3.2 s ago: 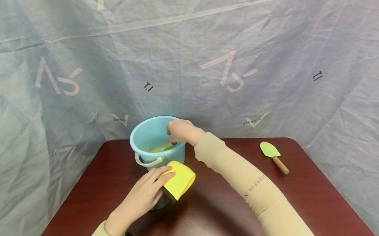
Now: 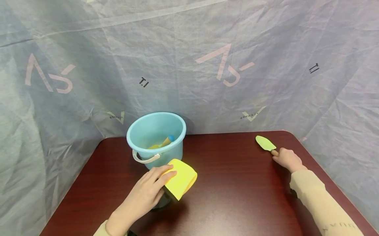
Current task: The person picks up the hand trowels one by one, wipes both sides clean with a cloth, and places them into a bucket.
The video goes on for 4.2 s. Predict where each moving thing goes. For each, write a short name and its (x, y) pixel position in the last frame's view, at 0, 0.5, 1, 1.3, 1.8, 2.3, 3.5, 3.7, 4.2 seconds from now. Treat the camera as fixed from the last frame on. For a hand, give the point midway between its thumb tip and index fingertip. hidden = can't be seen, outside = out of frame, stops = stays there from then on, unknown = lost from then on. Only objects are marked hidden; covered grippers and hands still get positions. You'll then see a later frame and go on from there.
green hand trowel with wooden handle: (270, 147) (270, 146) (269, 147) (272, 148) (280, 147) (282, 141) (256, 136) (251, 137) (237, 148)
folded yellow cloth: (180, 178) (182, 179) (180, 178) (180, 179) (178, 175) (175, 171) (180, 162) (182, 157) (190, 148)
left hand: (168, 180) (171, 179) (169, 179) (169, 179) (167, 175) (164, 172) (167, 162) (168, 158) (176, 148)
right hand: (277, 157) (276, 156) (276, 157) (280, 158) (288, 156) (293, 153) (268, 146) (265, 148) (254, 157)

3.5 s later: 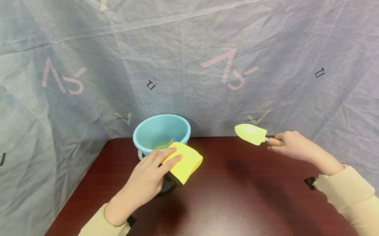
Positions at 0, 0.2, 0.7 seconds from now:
green hand trowel with wooden handle: (259, 138) (253, 138) (239, 148)
folded yellow cloth: (184, 162) (187, 157) (195, 149)
left hand: (171, 162) (173, 158) (181, 149)
right hand: (272, 149) (268, 151) (257, 159)

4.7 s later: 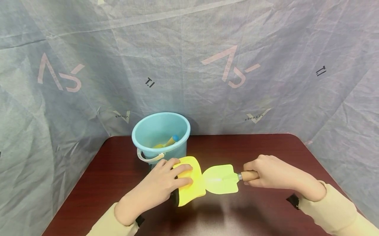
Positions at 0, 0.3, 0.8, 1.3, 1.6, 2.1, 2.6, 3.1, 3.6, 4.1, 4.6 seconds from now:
folded yellow cloth: (189, 180) (185, 180) (180, 171) (198, 165) (207, 167) (214, 173) (215, 176) (215, 178) (208, 179) (200, 179) (194, 180)
left hand: (180, 180) (176, 181) (172, 172) (188, 165) (200, 168) (207, 175) (209, 179) (208, 181) (203, 180) (194, 180) (187, 180)

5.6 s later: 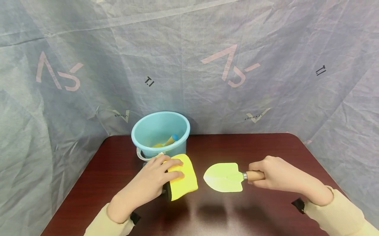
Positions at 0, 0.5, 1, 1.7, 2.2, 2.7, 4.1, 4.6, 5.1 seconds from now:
folded yellow cloth: (182, 176) (190, 167) (209, 171) (219, 177) (217, 179) (216, 178) (202, 180) (194, 180) (190, 182)
left hand: (174, 177) (180, 167) (202, 173) (213, 180) (214, 180) (213, 179) (194, 182) (185, 182) (180, 184)
right hand: (255, 182) (253, 182) (247, 183) (247, 182) (246, 183) (244, 183) (250, 184) (253, 184) (256, 184)

